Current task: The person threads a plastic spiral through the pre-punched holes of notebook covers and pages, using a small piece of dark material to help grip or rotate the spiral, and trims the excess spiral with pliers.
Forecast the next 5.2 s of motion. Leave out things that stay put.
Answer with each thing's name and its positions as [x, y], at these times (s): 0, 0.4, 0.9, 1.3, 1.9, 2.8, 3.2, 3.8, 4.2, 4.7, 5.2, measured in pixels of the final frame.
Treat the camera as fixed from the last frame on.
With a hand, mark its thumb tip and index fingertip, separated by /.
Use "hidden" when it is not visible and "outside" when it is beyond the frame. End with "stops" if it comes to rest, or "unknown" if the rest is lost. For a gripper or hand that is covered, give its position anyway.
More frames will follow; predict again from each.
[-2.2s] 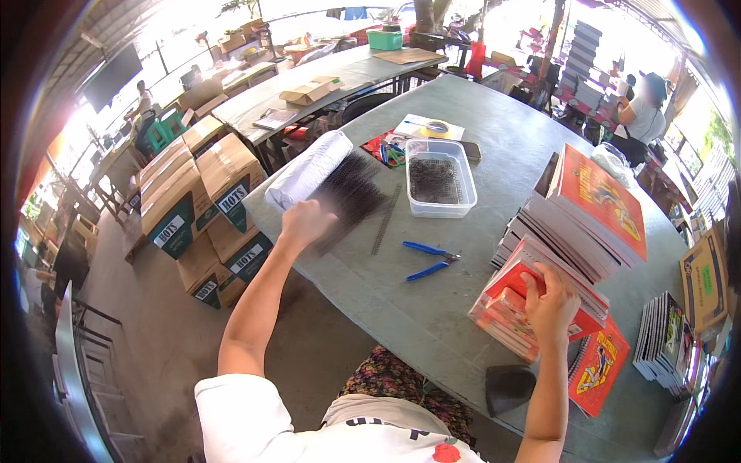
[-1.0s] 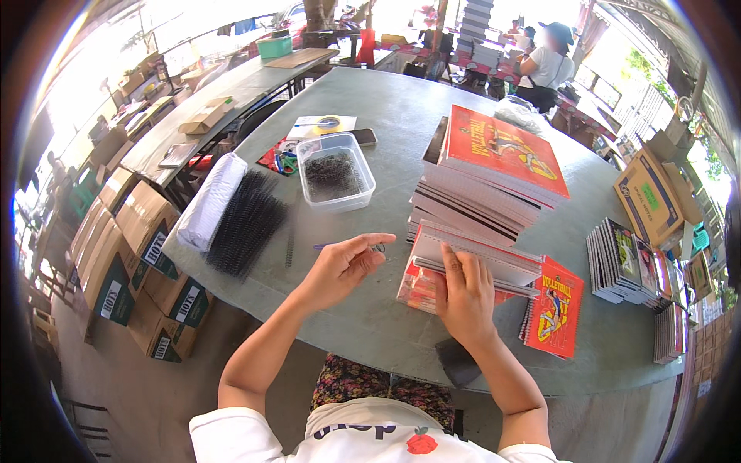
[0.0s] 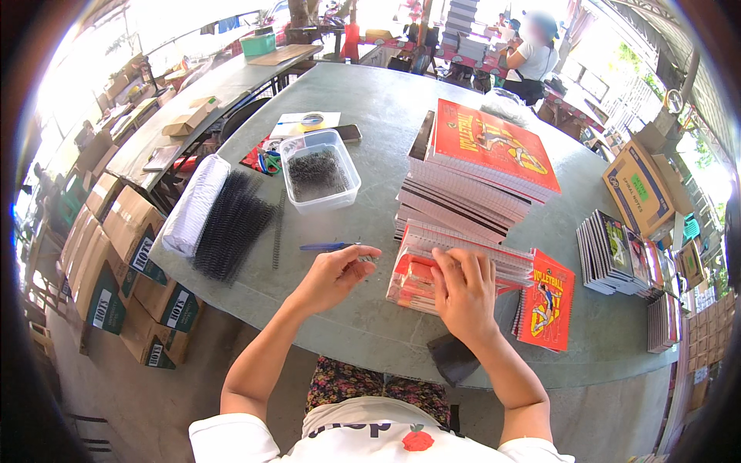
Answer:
dark grip pad: [453, 358] [453, 358] [453, 358] [453, 358] [453, 358] [453, 358] [453, 358] [453, 358] [453, 380] [407, 257] [407, 345]
black plastic spiral: [360, 259] [355, 266] [353, 268] [355, 268] [368, 256] [356, 241] [353, 233] [357, 248] [360, 251] [367, 248] [374, 246]
left hand: [364, 269]/[375, 252] [358, 274]/[370, 258] [357, 276]/[365, 260] [358, 277]/[368, 262] [387, 269]/[386, 240] [377, 250]/[380, 239] [405, 269]/[409, 266] [445, 333]/[454, 322] [462, 359]/[466, 341] [378, 250]/[394, 230] [410, 327]/[417, 316]
right hand: [436, 274]/[436, 252] [439, 278]/[435, 264] [440, 284]/[437, 261] [440, 289]/[436, 268] [420, 248]/[423, 237] [424, 250]/[425, 243] [410, 245]/[420, 236] [395, 252]/[396, 241] [397, 260]/[397, 241] [456, 268]/[459, 262] [453, 271]/[454, 259]

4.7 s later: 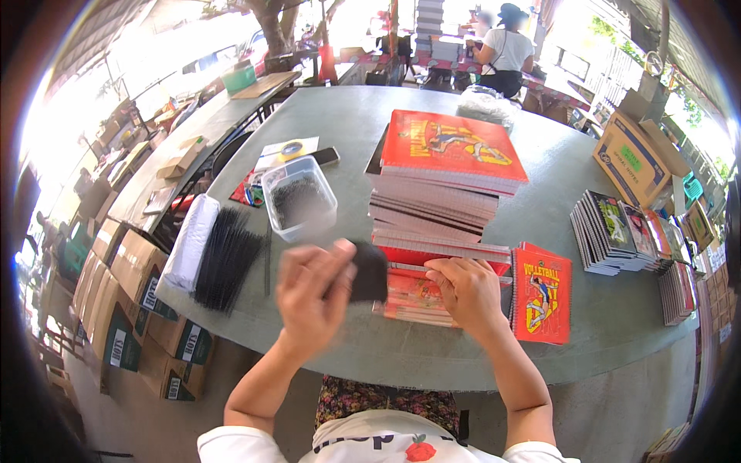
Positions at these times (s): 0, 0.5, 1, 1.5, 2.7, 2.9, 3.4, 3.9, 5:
dark grip pad: [364, 272] [396, 357] [391, 345] [391, 345] [391, 345] [395, 345] [397, 342] [402, 308] [414, 341]
black plastic spiral: [340, 268] [346, 265] [377, 263] [393, 254] [337, 279] [345, 261] [356, 266] [357, 273] [398, 258]
red volleyball notebook: [438, 275] [439, 280] [412, 277] [425, 272] [443, 277] [435, 278] [438, 281] [438, 284] [433, 275]
left hand: [344, 268]/[351, 248] [398, 339]/[403, 327] [370, 283]/[371, 261] [384, 268]/[387, 244] outside [387, 348]/[386, 330] [388, 316]/[402, 303] [391, 308]/[400, 291] [394, 278]/[398, 257]
right hand: [430, 275]/[433, 269] [428, 278]/[427, 266] [410, 277]/[407, 261] [419, 268]/[423, 252] [399, 272]/[407, 259] [394, 273]/[402, 262] [433, 281]/[434, 273] [438, 282]/[435, 273] [428, 268]/[429, 255]

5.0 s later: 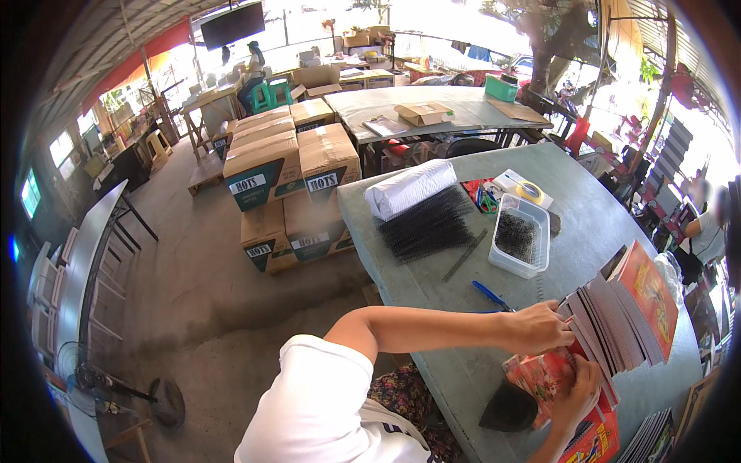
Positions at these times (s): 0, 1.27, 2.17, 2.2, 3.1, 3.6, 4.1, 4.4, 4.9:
dark grip pad: [508, 409] [486, 419] [472, 414] [472, 413] [530, 382] [540, 391] [533, 398] [544, 400] [551, 421]
black plastic spiral: [560, 345] [550, 329] [537, 315] [536, 313] [556, 336] [554, 338] [561, 351] [564, 356] [572, 366]
left hand: [544, 355]/[560, 344] [485, 420]/[514, 399] [489, 408]/[505, 400] [489, 408]/[506, 400] [529, 363]/[554, 359] [549, 358]/[575, 354] [543, 384]/[561, 385] [550, 384]/[567, 386] [560, 407]/[575, 408]
right hand: [571, 368]/[578, 361] [555, 355]/[567, 360] [554, 352]/[566, 360] [554, 351]/[566, 359] [574, 372]/[580, 369] [570, 385]/[576, 379] [577, 399]/[581, 393] [580, 399]/[586, 391] [584, 410]/[582, 400]

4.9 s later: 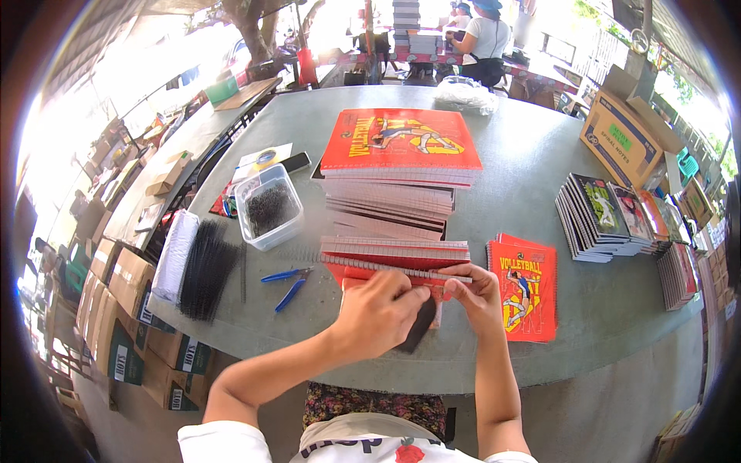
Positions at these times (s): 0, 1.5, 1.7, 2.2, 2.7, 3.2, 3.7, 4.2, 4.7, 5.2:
blue-handled pliers: [288, 284] [288, 284] [288, 284] [288, 284] [288, 284] [295, 282] [311, 286] [309, 277] [308, 291] [297, 252]
dark grip pad: [418, 323] [409, 352] stops
black plastic spiral: [380, 267] [382, 270] [383, 270] [384, 270] [390, 269] [407, 268] [412, 255] [416, 260] [416, 260] [425, 280]
left hand: [410, 307]/[423, 297] [419, 284]/[421, 264] [427, 284]/[422, 271] [421, 283]/[416, 273] [458, 290]/[463, 280] [293, 304]/[295, 268] [321, 304]/[328, 288] [322, 283]/[316, 272] [327, 307]/[331, 312] [336, 259]/[343, 253]
right hand: [446, 282]/[439, 272] [443, 289]/[444, 273] [450, 288]/[449, 275] [449, 284]/[455, 271] [457, 291]/[457, 279] [469, 291]/[463, 275] [342, 257]/[337, 240] [344, 256]/[336, 245] [345, 264]/[348, 253] [346, 291]/[340, 278]

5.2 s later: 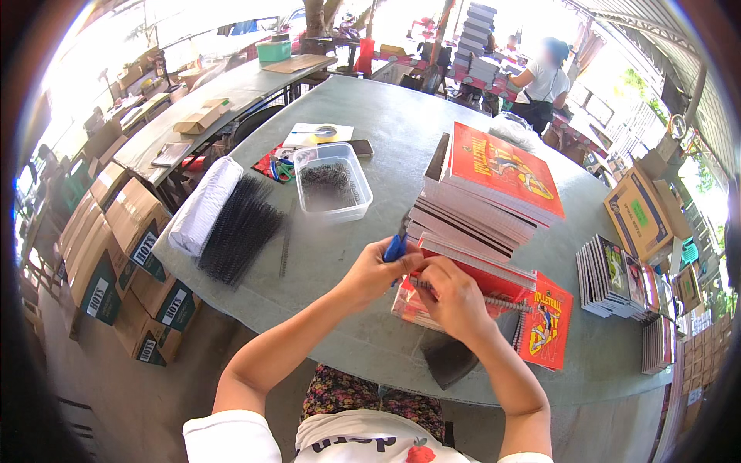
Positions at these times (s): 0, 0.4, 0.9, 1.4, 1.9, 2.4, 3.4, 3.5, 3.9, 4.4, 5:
blue-handled pliers: [397, 243] [337, 261] [336, 269] stops
dark grip pad: [450, 361] [450, 361] [450, 361] [450, 361] [450, 361] [450, 361] [450, 361] [450, 361] [450, 361] [435, 303] [395, 254]
black plastic spiral: [479, 296] [468, 289] [660, 244] [526, 323] stops
red volleyball notebook: [469, 303] [462, 301] [614, 232] [552, 323] stops
black plastic spiral: [286, 240] [286, 240] [281, 241] [277, 243] [220, 197] [383, 291] [375, 260] [364, 253] [405, 255] [390, 240] [395, 252]
red volleyball notebook: [477, 272] [477, 272] [477, 272] [477, 272] [475, 292] [473, 283] [467, 287] [462, 285] [462, 293] [464, 286] [466, 282]
left hand: [421, 258]/[418, 254] [358, 274]/[351, 252] [335, 203]/[336, 192] [272, 259]/[253, 258] [207, 225]/[208, 228] [395, 302]/[407, 265] [388, 251]/[385, 240] [367, 273]/[368, 258] [435, 302]/[437, 286] [420, 306]/[425, 283] [375, 258]/[388, 236]
right hand: [417, 291]/[417, 278] [448, 307]/[451, 284] [629, 251]/[633, 249] [563, 344]/[557, 333] [429, 280]/[423, 263] [420, 266]/[439, 266] [420, 264]/[421, 252] [424, 267]/[423, 251] [430, 249]/[436, 233] [469, 273]/[474, 265] [448, 275]/[448, 269]

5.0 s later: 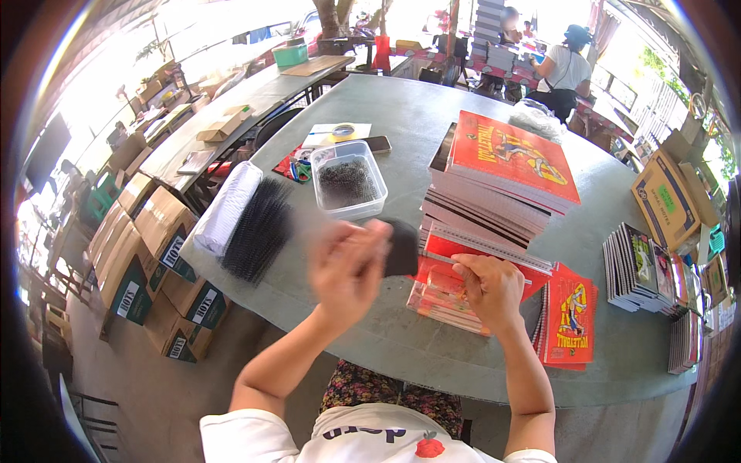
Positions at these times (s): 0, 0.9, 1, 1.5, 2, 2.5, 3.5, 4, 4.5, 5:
blue-handled pliers: [346, 266] [346, 266] [346, 266] [346, 266] [346, 266] [346, 266] [346, 266] [352, 265] [380, 264] [374, 275]
dark grip pad: [394, 248] [434, 300] [457, 254] [462, 253] [468, 258] [496, 290] [458, 357] stops
black plastic spiral: [399, 247] [456, 242] [486, 243] [454, 264] [456, 260] [448, 251] [449, 256] [449, 265] [467, 250] [471, 254]
red volleyball notebook: [469, 275] [489, 257] [508, 271] [457, 280] [448, 279] [430, 270] [447, 271] [459, 279] [472, 265] [472, 269]
left hand: [379, 253]/[387, 231] [439, 274]/[455, 259] [449, 233]/[457, 209] [449, 234]/[457, 220] [473, 269]/[486, 255] [498, 269]/[505, 255] [514, 289]/[522, 277] [338, 284]/[339, 261] [388, 274]/[393, 269] [385, 272]/[395, 277]
right hand: [457, 268]/[457, 262] [519, 270]/[520, 266] [527, 277]/[525, 274] [498, 276]/[496, 272] [518, 266]/[489, 268] [521, 269]/[496, 271] [499, 289]/[497, 282] [405, 264]/[407, 246] [414, 248]/[399, 232] [409, 239]/[414, 232]

